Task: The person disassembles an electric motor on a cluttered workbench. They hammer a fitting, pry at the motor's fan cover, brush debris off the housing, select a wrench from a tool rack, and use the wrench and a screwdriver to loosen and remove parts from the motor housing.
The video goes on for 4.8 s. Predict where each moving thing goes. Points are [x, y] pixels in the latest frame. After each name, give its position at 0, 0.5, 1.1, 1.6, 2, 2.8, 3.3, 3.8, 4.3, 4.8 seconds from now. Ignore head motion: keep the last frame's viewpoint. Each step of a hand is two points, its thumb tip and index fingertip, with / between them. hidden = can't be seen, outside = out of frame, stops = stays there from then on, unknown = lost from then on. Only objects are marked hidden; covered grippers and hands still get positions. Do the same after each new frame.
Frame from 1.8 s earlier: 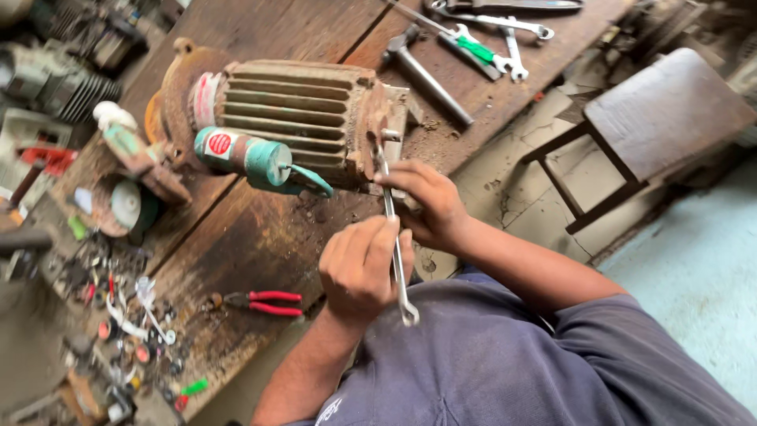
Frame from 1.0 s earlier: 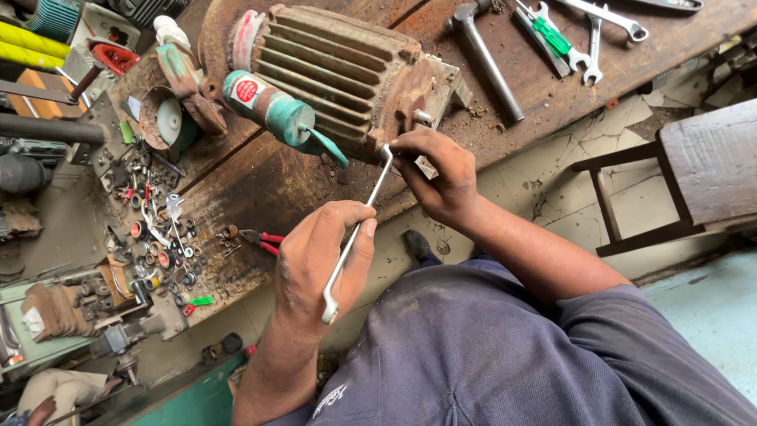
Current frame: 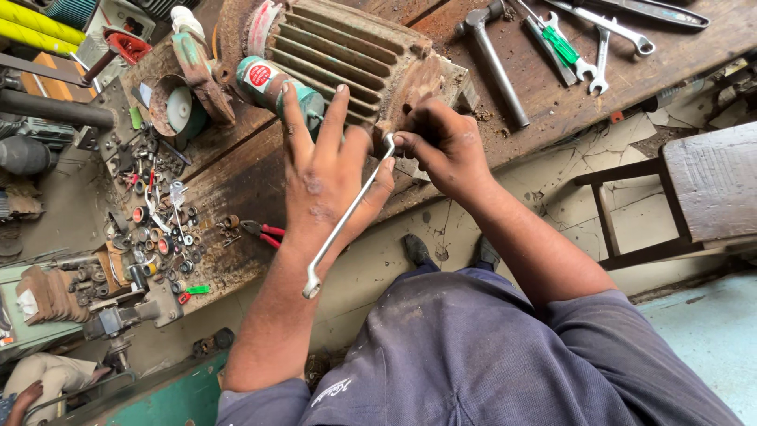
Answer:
silver offset ring spanner: [351, 212] [347, 209] [343, 208] [327, 206] [330, 207] [327, 211] [327, 211] [330, 209] [335, 203] [360, 200]
steel ball-peen hammer: [496, 64] [490, 56] [515, 137] [423, 172] [438, 176] [424, 183] [417, 176] [424, 178] [484, 148] [435, 53]
left hand: [390, 162]/[365, 134] [388, 162]/[360, 164] [387, 161]/[358, 164] [380, 158]/[348, 162] [381, 159]/[350, 163] [380, 162]/[346, 166] [380, 160]/[347, 165] [381, 162]/[349, 168] [382, 157]/[347, 160] [376, 187]/[342, 157]
right hand: [396, 136]/[411, 128] [488, 95]/[518, 65] [482, 165]/[481, 160] [422, 203]/[406, 198] [425, 201]/[408, 194] [422, 205]/[403, 207] [422, 203]/[407, 209] [423, 205]/[405, 203] [454, 176]/[443, 175] [412, 112]/[417, 90]

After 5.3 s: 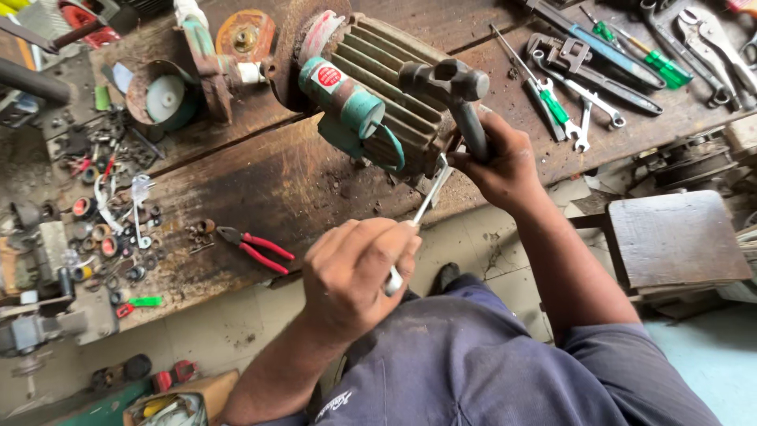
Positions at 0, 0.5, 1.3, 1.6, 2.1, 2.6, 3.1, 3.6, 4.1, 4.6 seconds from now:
silver offset ring spanner: [421, 214] [420, 208] [394, 216] [394, 217] [388, 220] [387, 222] [391, 218] [391, 217] [412, 224] [431, 208]
steel ball-peen hammer: [464, 115] [443, 128] [480, 127] [487, 148] [456, 145] [459, 145] [481, 110] [468, 126] [501, 134] [533, 173]
left hand: [409, 245]/[406, 228] [407, 247]/[404, 221] [396, 226]/[378, 253] [393, 227]/[376, 253] [392, 223]/[376, 248] [394, 225]/[377, 251] [390, 225]/[374, 252] [392, 222]/[375, 250] [409, 236]/[398, 255] [401, 260]/[396, 248]
right hand: [447, 158]/[458, 131] [441, 158]/[447, 122] [494, 162]/[486, 136] [511, 172]/[494, 153] [496, 159]/[466, 129] [497, 157]/[469, 134] [516, 141]/[494, 119] [500, 149]/[478, 131] [505, 160]/[499, 142] [514, 192]/[514, 173]

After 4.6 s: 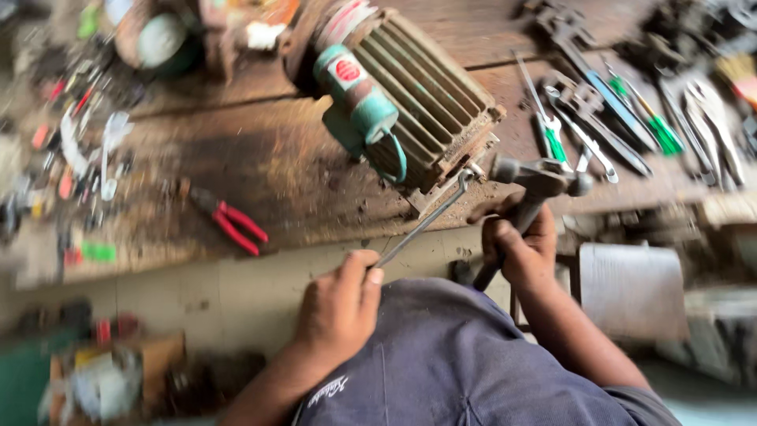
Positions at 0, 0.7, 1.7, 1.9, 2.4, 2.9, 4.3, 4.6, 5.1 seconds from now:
silver offset ring spanner: [420, 225] [433, 251] [417, 229] [417, 231] [416, 230] [427, 242] [483, 217] [479, 224] [473, 226]
steel ball-peen hammer: [525, 211] [473, 236] [457, 230] [460, 229] [461, 219] [467, 193] [531, 165] [510, 226] [491, 224]
rusty finned electric motor with teal capacitor: [400, 101] [400, 101] [400, 101] [400, 101] [401, 93] [366, 114] [410, 119] [412, 116] [415, 115]
left hand: [379, 270]/[376, 257] [413, 277]/[418, 268] [390, 258]/[404, 235] [277, 120]/[291, 73] [309, 10]/[351, 33] [251, 59]/[279, 53] [506, 150]/[525, 144] [495, 147]/[514, 145] [477, 155]/[495, 155]
right hand: [503, 225]/[506, 206] [446, 237]/[464, 227] [427, 221]/[450, 215] [429, 221]/[451, 213] [428, 217]/[458, 195] [438, 204]/[453, 186] [481, 181]/[552, 145] [469, 241]/[504, 209] [460, 244]/[487, 215]

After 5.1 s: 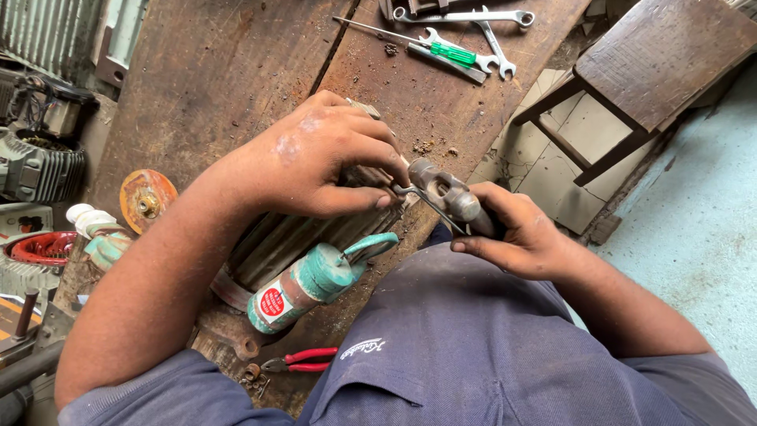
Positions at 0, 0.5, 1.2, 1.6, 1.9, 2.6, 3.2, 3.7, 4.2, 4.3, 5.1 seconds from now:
silver offset ring spanner: [452, 224] [452, 221] [460, 221] [466, 228] [469, 233] [463, 222] [458, 207] [456, 204] [459, 206] [456, 202] [451, 203]
steel ball-peen hammer: [464, 207] [451, 203] [471, 213] [479, 234] [535, 277] [491, 282] [526, 372] [512, 348] [538, 377] [520, 356] [516, 323]
rusty finned electric motor with teal capacitor: [302, 248] [298, 250] [298, 248] [299, 247] [292, 243] [303, 239] stops
left hand: [383, 206]/[398, 183] [382, 216]/[393, 187] [408, 196]/[394, 178] [414, 201]/[405, 169] [404, 186]/[407, 173] [407, 180]/[395, 164] [390, 169]/[388, 154] [394, 163]/[392, 151] [393, 162]/[389, 149] [390, 163]/[389, 150] [387, 169]/[387, 152]
right hand: [457, 249]/[453, 203] [458, 251]/[456, 204] [495, 242]/[487, 202] [525, 233]/[523, 198] [566, 268]/[576, 220] [545, 270]/[556, 233] [535, 287]/[544, 264] [533, 285]/[550, 267] [520, 280]/[538, 266] [524, 282]/[537, 266] [503, 261]/[518, 248]

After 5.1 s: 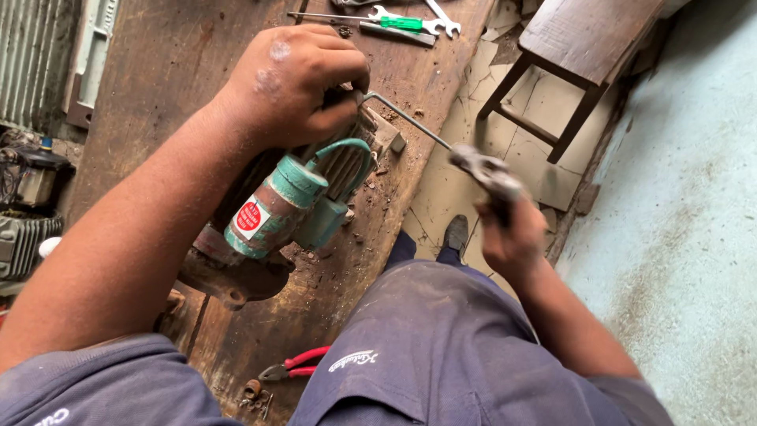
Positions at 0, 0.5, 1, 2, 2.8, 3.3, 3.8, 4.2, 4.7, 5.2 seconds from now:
silver offset ring spanner: [420, 127] [416, 124] [415, 125] [403, 117] [405, 117] [407, 118] [406, 124] [451, 105] [444, 103] [446, 120]
steel ball-peen hammer: [497, 186] [511, 184] [542, 187] [447, 168] [395, 47] [388, 52] stops
left hand: [352, 104]/[348, 84] [349, 98]/[341, 78] [347, 99]/[339, 82] [347, 102]/[343, 81] [350, 89]/[341, 82] [356, 100]/[344, 85] [362, 94]/[359, 82] [360, 70]/[363, 60] [353, 77]/[360, 72] [356, 123]/[357, 91]
right hand: [488, 204]/[498, 185] [487, 195]/[496, 185] [481, 188]/[489, 167] [439, 186]/[448, 175] [400, 72]/[387, 41] [389, 89]/[394, 81] [429, 148]/[427, 143] [500, 135]/[508, 118] [491, 138]/[482, 114] [499, 176]/[489, 142]

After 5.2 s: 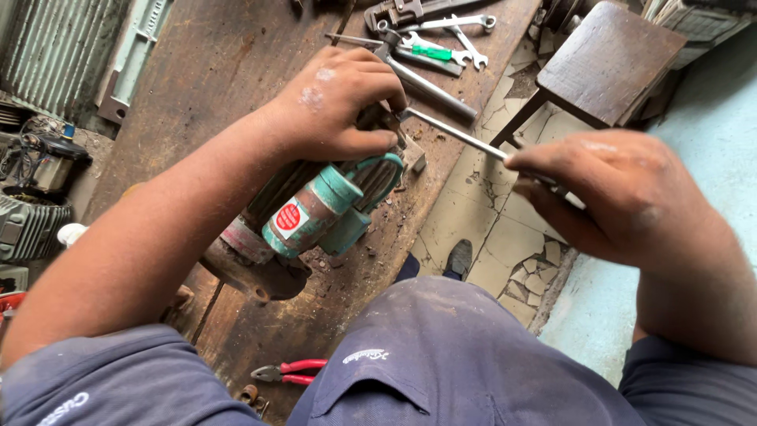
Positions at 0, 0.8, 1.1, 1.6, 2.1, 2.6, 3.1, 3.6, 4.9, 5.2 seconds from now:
silver offset ring spanner: [479, 144] [490, 150] [504, 149] [510, 145] [509, 146] [506, 151] [500, 152] [499, 157] [483, 154] [488, 160]
steel ball-peen hammer: [421, 85] [409, 69] outside [664, 86] [684, 100] [677, 115] [645, 162] [684, 134] [617, 202] [659, 156]
left hand: [388, 140]/[392, 110] [400, 138]/[390, 107] [404, 134]/[397, 108] [405, 135]/[399, 107] [403, 138]/[397, 110] [405, 138]/[397, 109] [407, 139]/[399, 110] [408, 140]/[399, 113] [406, 132]/[394, 110] [406, 133]/[395, 111]
right hand: [525, 200]/[519, 168] [417, 83]/[426, 69] [607, 9]/[605, 4] [701, 117]/[738, 76] [682, 159]/[709, 122] [675, 172]/[706, 135] [672, 193]/[701, 160] [675, 184]/[701, 156] [672, 191]/[687, 189] [690, 200]/[703, 178]

